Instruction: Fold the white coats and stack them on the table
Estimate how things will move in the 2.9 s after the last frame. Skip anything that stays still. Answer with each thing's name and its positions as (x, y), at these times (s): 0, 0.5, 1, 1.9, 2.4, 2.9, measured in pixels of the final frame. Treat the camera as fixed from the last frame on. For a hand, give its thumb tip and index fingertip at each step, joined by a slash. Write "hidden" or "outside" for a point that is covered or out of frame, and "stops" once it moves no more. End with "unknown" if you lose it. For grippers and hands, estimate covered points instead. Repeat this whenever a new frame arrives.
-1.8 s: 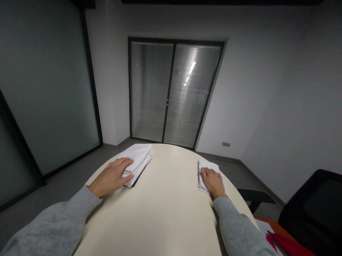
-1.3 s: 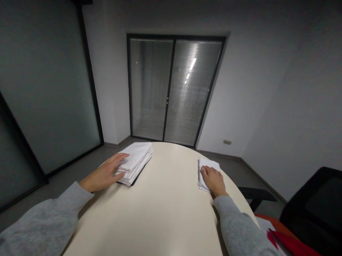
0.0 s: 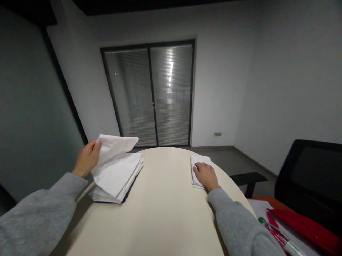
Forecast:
white coat: (114, 158) (123, 140) (160, 216) (165, 232) (168, 223) (165, 218)
left hand: (101, 143)/(104, 144) (100, 111)/(107, 115) (142, 162)/(146, 161) (125, 241)/(136, 232) (139, 175)/(139, 183) (157, 163)/(162, 156)
right hand: (195, 167)/(195, 165) (190, 162)/(191, 156) (188, 201)/(183, 186) (210, 246)/(195, 225) (199, 193)/(196, 190) (187, 165)/(187, 154)

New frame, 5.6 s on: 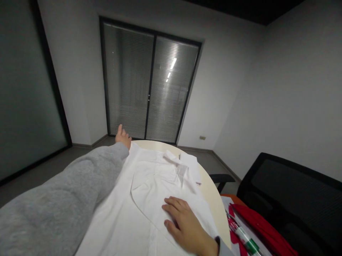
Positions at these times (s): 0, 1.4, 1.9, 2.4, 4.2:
white coat: (150, 203) (153, 177) (145, 184) (150, 196) (160, 212)
left hand: (136, 141)/(136, 138) (127, 159)/(129, 151) (126, 158)/(128, 152) (127, 154)/(128, 150) (179, 189)/(174, 187)
right hand: (169, 223)/(162, 208) (131, 203)/(133, 184) (141, 197)/(143, 196) (205, 194)/(203, 189) (205, 203)/(211, 190)

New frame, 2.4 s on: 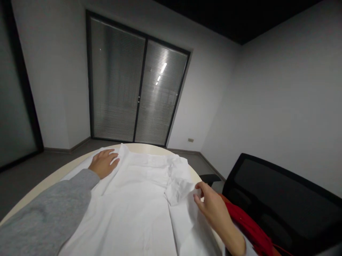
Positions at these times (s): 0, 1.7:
white coat: (143, 203) (154, 219)
left hand: (117, 158)/(118, 155) (172, 193)/(167, 191)
right hand: (198, 196)/(196, 191) (198, 204)/(203, 191)

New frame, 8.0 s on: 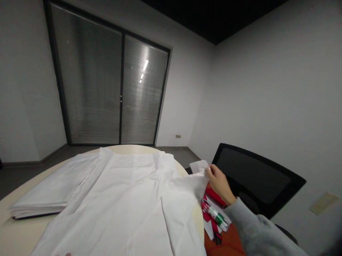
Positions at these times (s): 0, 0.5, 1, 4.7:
white coat: (131, 206) (135, 206) (126, 206) (147, 210)
right hand: (205, 170)/(204, 170) (191, 113)/(194, 111) (146, 201)/(138, 183) (201, 207)/(195, 195)

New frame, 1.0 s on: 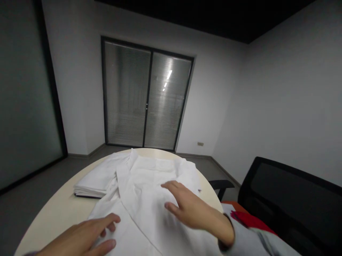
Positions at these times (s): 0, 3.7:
white coat: (150, 206) (168, 216)
left hand: (107, 241)/(116, 222) (179, 197)/(182, 190)
right hand: (168, 206)/(161, 187) (229, 230)/(221, 214)

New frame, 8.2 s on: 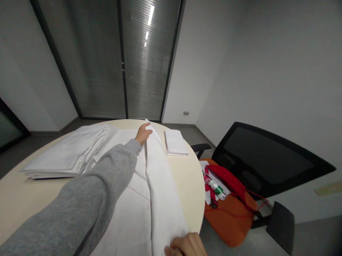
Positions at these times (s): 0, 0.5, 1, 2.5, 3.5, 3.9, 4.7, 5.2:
white coat: (142, 196) (143, 189) (142, 187) (139, 180) (127, 182) (128, 183) stops
left hand: (153, 130)/(151, 123) (151, 134)/(151, 129) (162, 139)/(163, 133) (166, 164)/(167, 153) (121, 151)/(124, 149) (122, 149)/(123, 148) (134, 169)/(130, 155) (139, 173)/(144, 160)

